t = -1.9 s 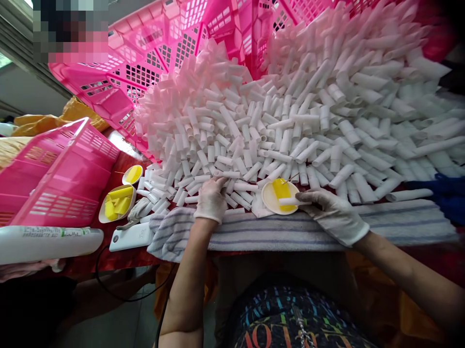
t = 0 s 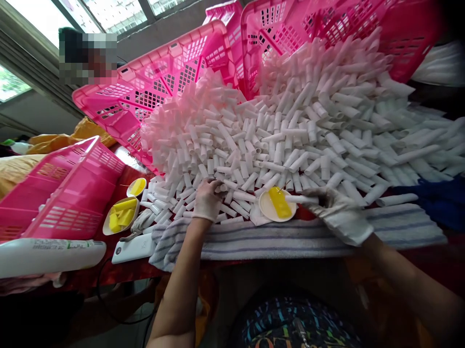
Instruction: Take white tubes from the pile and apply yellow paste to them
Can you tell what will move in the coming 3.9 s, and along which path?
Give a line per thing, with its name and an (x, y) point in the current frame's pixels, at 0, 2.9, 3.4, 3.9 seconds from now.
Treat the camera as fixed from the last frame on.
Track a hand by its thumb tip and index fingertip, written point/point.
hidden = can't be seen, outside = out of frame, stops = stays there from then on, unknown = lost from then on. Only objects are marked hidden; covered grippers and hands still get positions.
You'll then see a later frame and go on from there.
left hand: (226, 192)/(225, 185) (192, 216)/(195, 208) (215, 198)/(207, 195) (253, 211)/(251, 201)

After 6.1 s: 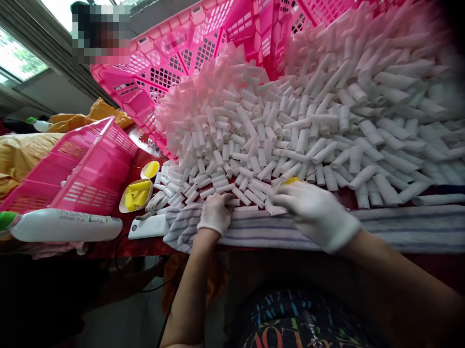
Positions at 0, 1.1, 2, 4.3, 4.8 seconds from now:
white tube: hidden (307, 186) (308, 200) hidden hidden
left hand: (229, 204)/(234, 196) (252, 204)/(242, 202) (266, 200)/(261, 193) (212, 196)/(213, 190) (221, 195)/(217, 186)
right hand: (268, 202)/(257, 204) (315, 183)/(308, 181) (315, 202)/(311, 196) (214, 193)/(213, 197) (332, 184)/(322, 177)

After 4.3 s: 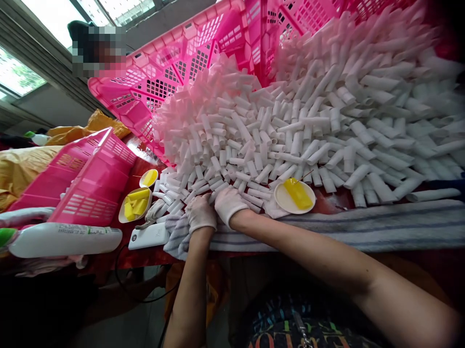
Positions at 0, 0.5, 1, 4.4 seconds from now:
white tube: hidden (222, 193) (238, 197) hidden
left hand: (212, 201)/(212, 195) (220, 200)/(216, 192) (240, 203)/(234, 194) (220, 194)/(217, 189)
right hand: (213, 198)/(212, 203) (328, 185)/(318, 178) (311, 194)/(304, 181) (226, 193)/(228, 187)

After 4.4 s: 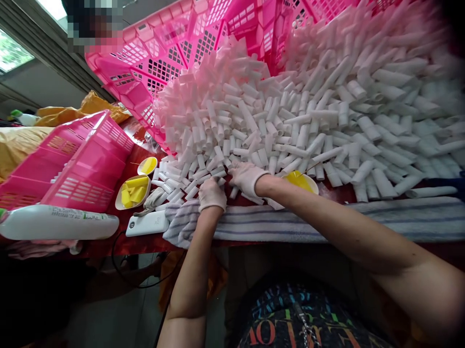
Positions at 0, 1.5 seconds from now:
left hand: (221, 184)/(219, 179) (275, 183)/(269, 177)
right hand: (228, 184)/(229, 178) (313, 189)/(310, 186)

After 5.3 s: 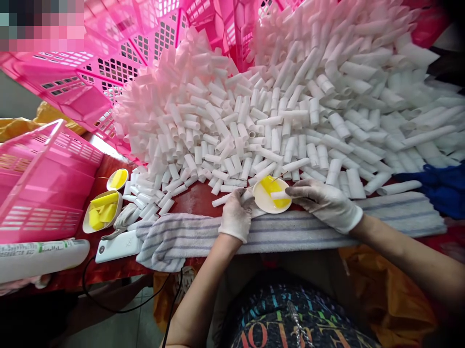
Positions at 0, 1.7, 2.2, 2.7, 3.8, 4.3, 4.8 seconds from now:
white tube: (221, 201) (221, 201) (221, 201) (261, 217) (283, 196) (285, 200) (304, 214)
white tube: hidden hidden hidden hidden (234, 197) (249, 205) (273, 216)

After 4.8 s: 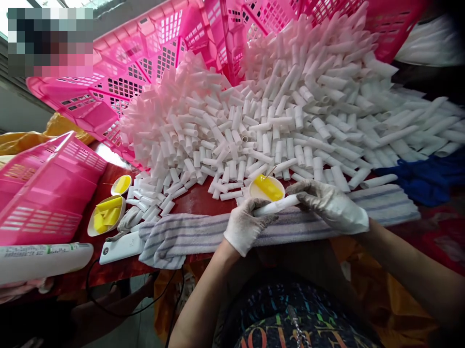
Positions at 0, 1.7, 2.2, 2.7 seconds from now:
left hand: (279, 215)/(270, 205) (214, 192)/(216, 186) (228, 195)/(226, 194) (246, 186)/(241, 178)
right hand: (293, 192)/(288, 192) (227, 196)/(223, 193) unknown

